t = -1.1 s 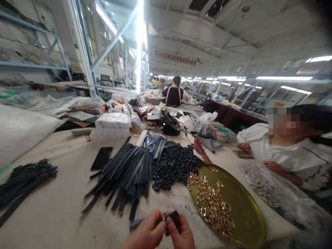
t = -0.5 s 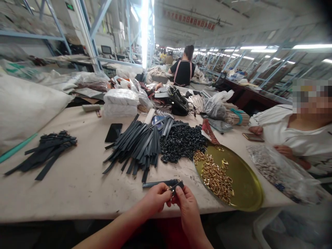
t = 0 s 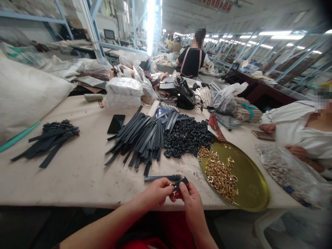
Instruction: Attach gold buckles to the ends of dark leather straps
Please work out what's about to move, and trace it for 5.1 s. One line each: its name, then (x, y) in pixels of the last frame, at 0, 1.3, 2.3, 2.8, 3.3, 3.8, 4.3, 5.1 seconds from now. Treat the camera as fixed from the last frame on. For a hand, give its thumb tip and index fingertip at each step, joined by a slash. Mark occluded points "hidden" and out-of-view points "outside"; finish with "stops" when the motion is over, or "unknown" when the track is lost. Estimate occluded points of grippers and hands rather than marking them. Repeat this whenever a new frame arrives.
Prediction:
dark leather strap with gold buckle: (178, 185) (172, 185) (172, 177) (170, 179) (176, 180) (173, 187) (166, 193) (173, 194)
small black keeper loop: hidden hidden (185, 164) (178, 176) (181, 179) (179, 185) (175, 197) (177, 194)
left hand: (176, 187)/(174, 192) (170, 188)/(170, 193) (170, 178)/(169, 181) (170, 179)/(168, 186) (174, 183)/(173, 189) (170, 193)/(174, 184) (169, 194)/(166, 189) (172, 198)/(173, 198)
right hand: (180, 184)/(177, 186) (181, 182)/(178, 183) (185, 163)/(184, 164) (178, 177)/(180, 178) (184, 176)/(183, 180) (180, 187)/(177, 188) (175, 194)/(172, 194) (181, 188)/(183, 195)

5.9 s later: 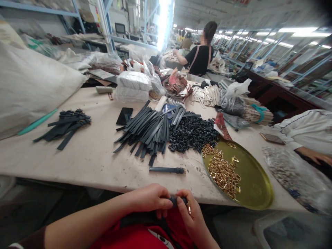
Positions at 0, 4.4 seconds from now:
dark leather strap with gold buckle: (175, 201) (177, 182)
left hand: (171, 208)/(171, 214) (178, 188)/(174, 191)
right hand: (180, 200)/(176, 197) (181, 183)/(176, 182)

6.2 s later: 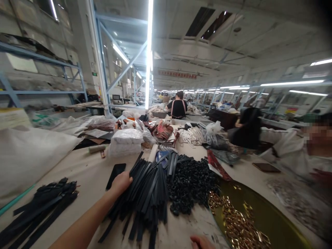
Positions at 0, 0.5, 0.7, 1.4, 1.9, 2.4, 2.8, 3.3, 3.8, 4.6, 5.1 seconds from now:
plain dark leather strap: hidden (151, 184) (172, 217) outside outside outside outside outside outside outside outside
small black keeper loop: hidden hidden hidden hidden hidden hidden hidden (202, 201) (193, 237) outside outside
left hand: (132, 176)/(131, 176) (151, 186)/(151, 188) (169, 211)/(169, 213) outside outside outside outside outside/(193, 248) unknown

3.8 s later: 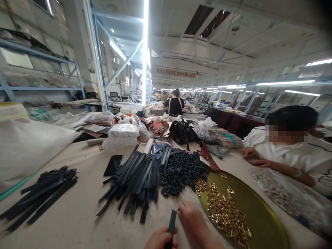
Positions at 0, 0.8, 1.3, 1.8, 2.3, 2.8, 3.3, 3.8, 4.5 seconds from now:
plain dark leather strap: (170, 237) outside (172, 240) (173, 248) outside outside outside outside outside
small black keeper loop: (179, 210) (185, 223) (188, 229) (188, 236) (194, 241) (194, 239) (191, 241) (191, 241) outside
right hand: (183, 208)/(180, 211) (184, 223)/(188, 230) (189, 228)/(189, 225) (188, 232)/(190, 232) (194, 239)/(196, 238) (194, 237)/(194, 237) (192, 238)/(192, 238) (192, 240)/(193, 239) outside

